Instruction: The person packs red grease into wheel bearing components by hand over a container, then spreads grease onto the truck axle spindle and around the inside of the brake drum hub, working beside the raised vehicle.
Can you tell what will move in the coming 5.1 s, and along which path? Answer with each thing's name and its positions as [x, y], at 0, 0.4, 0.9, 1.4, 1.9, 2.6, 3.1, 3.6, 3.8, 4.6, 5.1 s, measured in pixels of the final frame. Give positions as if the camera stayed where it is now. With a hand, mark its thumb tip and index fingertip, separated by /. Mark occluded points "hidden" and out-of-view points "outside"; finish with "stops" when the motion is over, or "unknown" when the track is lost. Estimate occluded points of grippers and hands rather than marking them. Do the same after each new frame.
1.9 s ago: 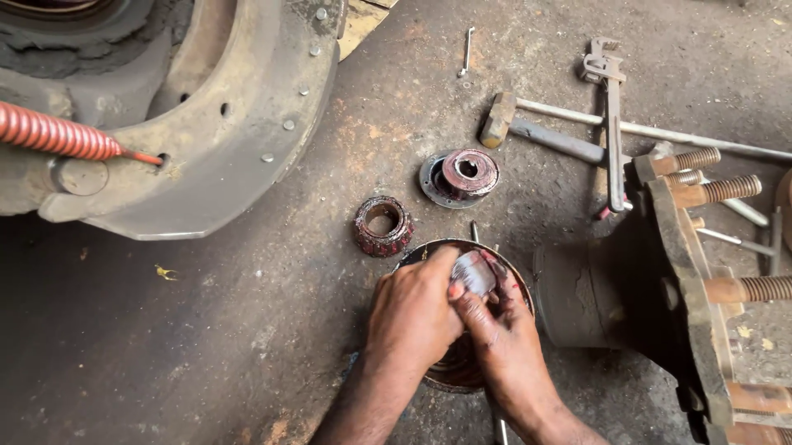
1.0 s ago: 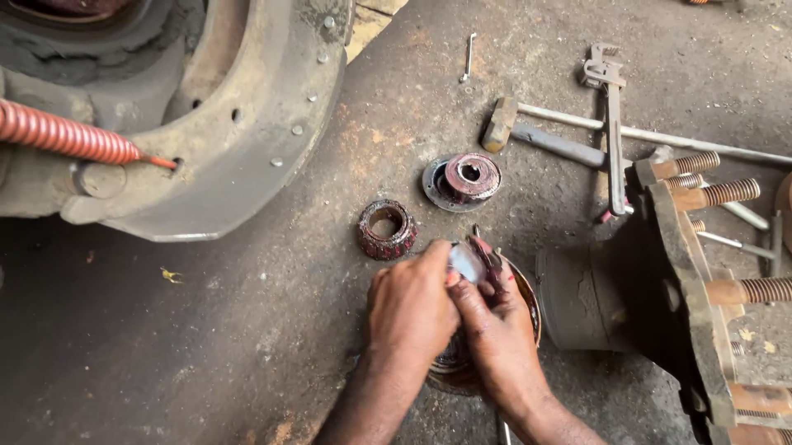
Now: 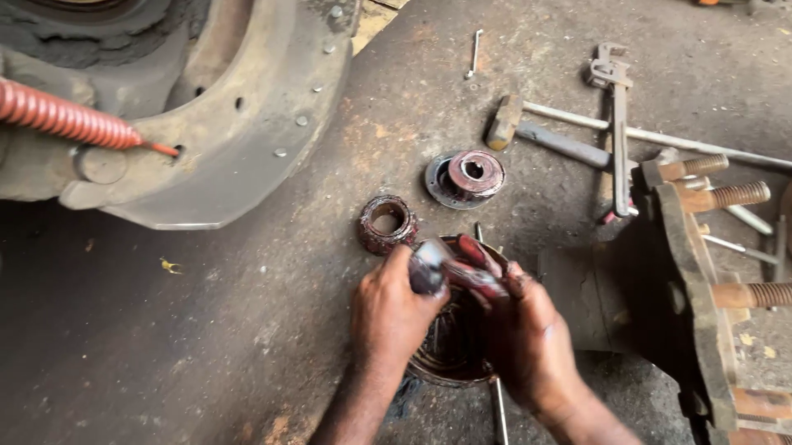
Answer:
metal spacer sleeve: [428, 267] [431, 279] [438, 276] [455, 271] [519, 129] [471, 154] stops
greased tapered roller bearing: [387, 224] [387, 224] [387, 224] [387, 224] [387, 224] [387, 224] [387, 224] [385, 215] [386, 215] [384, 216] [319, 230]
left hand: [446, 283]/[414, 269] [446, 295]/[416, 282] [452, 290]/[419, 271] [467, 287]/[449, 259] [384, 234]/[376, 226] [349, 249]/[346, 246] [386, 240]/[376, 212] [388, 237]/[394, 216] [389, 236]/[396, 217] [387, 237]/[395, 216] [307, 217]/[320, 197]
right hand: [504, 268]/[461, 247] [495, 268]/[494, 264] [480, 394]/[488, 325] [471, 301]/[454, 238] [527, 126]/[526, 132] [484, 144]/[496, 162] [430, 117]/[437, 130] [494, 256]/[497, 255] [497, 298]/[500, 290] [619, 249]/[622, 215] [487, 320]/[488, 305]

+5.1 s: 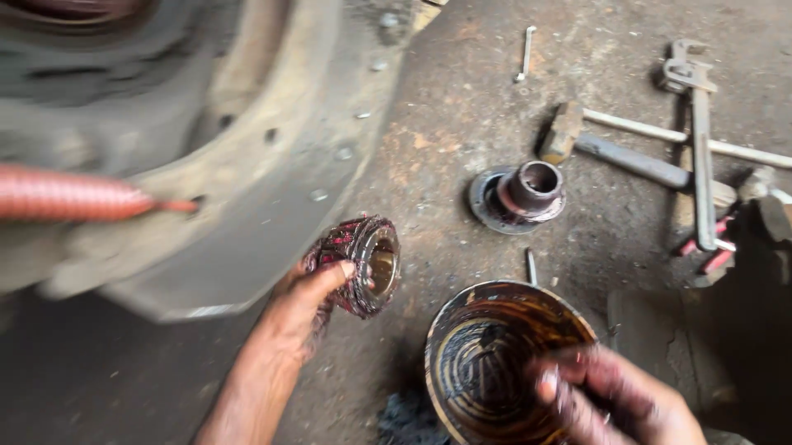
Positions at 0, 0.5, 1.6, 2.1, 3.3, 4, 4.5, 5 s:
greased tapered roller bearing: [356, 266] [409, 336] [463, 401] [452, 425] [464, 357] [474, 378] [478, 387] [462, 368]
left hand: [349, 269]/[362, 239] [395, 429]/[411, 319] [446, 403]/[502, 390] [464, 386]/[491, 394] [429, 339]/[465, 320] [472, 359]/[495, 356] [464, 364]/[501, 360] [417, 336]/[463, 332]
right hand: [551, 393]/[551, 371] [534, 380]/[499, 345] outside/[528, 392] outside outside/[545, 379] [594, 426]/[523, 363] [579, 419]/[522, 391] outside/[606, 431]

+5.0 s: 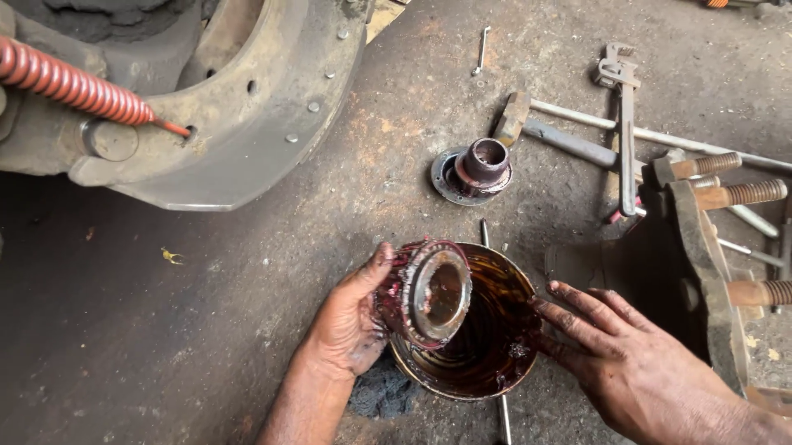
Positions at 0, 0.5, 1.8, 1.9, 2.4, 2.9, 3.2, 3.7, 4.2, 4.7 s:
greased tapered roller bearing: [423, 293] [443, 298] [432, 292] [429, 291] [422, 295] [487, 278] [500, 300] [474, 318] [455, 296] [457, 321]
left hand: [383, 249]/[422, 253] [352, 250]/[416, 265] [320, 265]/[413, 253] [319, 265]/[410, 263] [332, 268]/[413, 264] [458, 294]/[464, 275] [387, 246]/[419, 250] [381, 244]/[482, 263] [369, 265]/[451, 283] [390, 269]/[461, 293]
right hand: [581, 369]/[535, 329] [552, 298]/[472, 243] [532, 318]/[532, 314] [505, 374]/[501, 325] [579, 391]/[553, 347] [532, 219]/[476, 245] [584, 175]/[480, 255] [495, 184]/[450, 257] [504, 356]/[439, 325] [502, 334]/[455, 265]

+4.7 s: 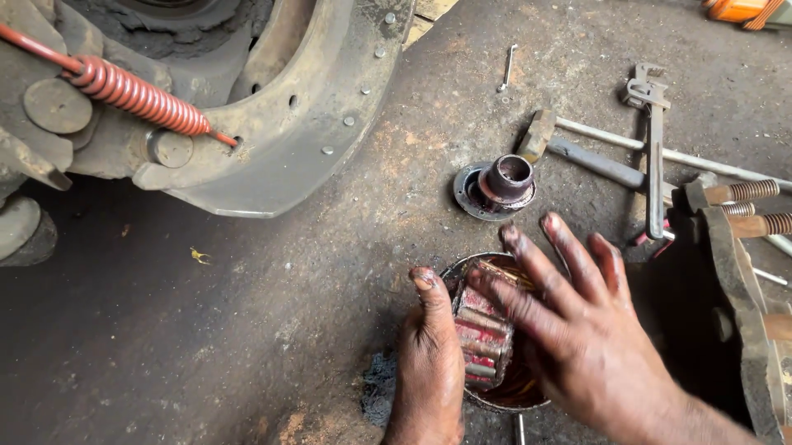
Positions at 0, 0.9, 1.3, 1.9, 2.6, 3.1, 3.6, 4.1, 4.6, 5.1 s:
greased tapered roller bearing: [483, 331] [485, 309] [482, 272] [450, 280] [441, 274] [461, 301] [473, 303] [458, 295] [509, 332] [509, 293]
left hand: [419, 276]/[487, 304] [418, 259]/[480, 287] [436, 247]/[478, 255] [375, 245]/[441, 236] [372, 244]/[433, 235] [381, 256]/[462, 247] [404, 275]/[466, 278] [404, 269]/[458, 268] [458, 273]/[520, 296] [451, 227]/[533, 264]
right hand: [528, 347]/[484, 275] [506, 318]/[487, 273] [535, 271]/[480, 286] [537, 321]/[534, 325] [539, 435]/[549, 352] [529, 359]/[545, 272] [532, 299]/[519, 280] [542, 413]/[525, 365] [537, 269]/[496, 284] [493, 345]/[511, 242]

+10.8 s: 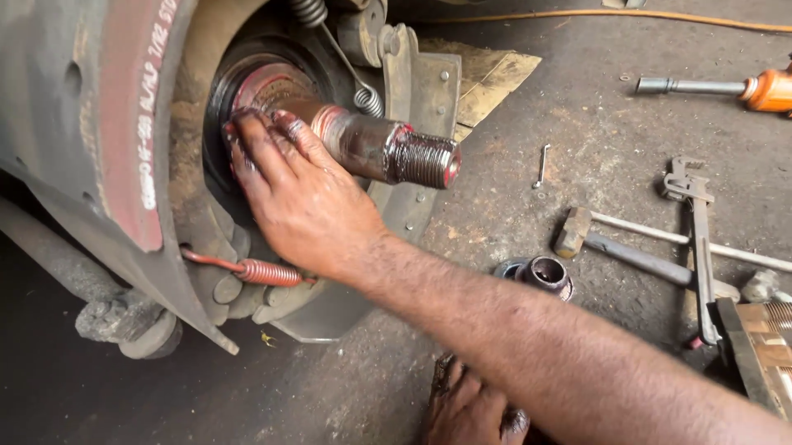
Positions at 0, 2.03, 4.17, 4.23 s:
right hand: [264, 194]/[244, 137] [350, 250]/[341, 231] [385, 201]/[410, 140] [392, 205]/[408, 136]

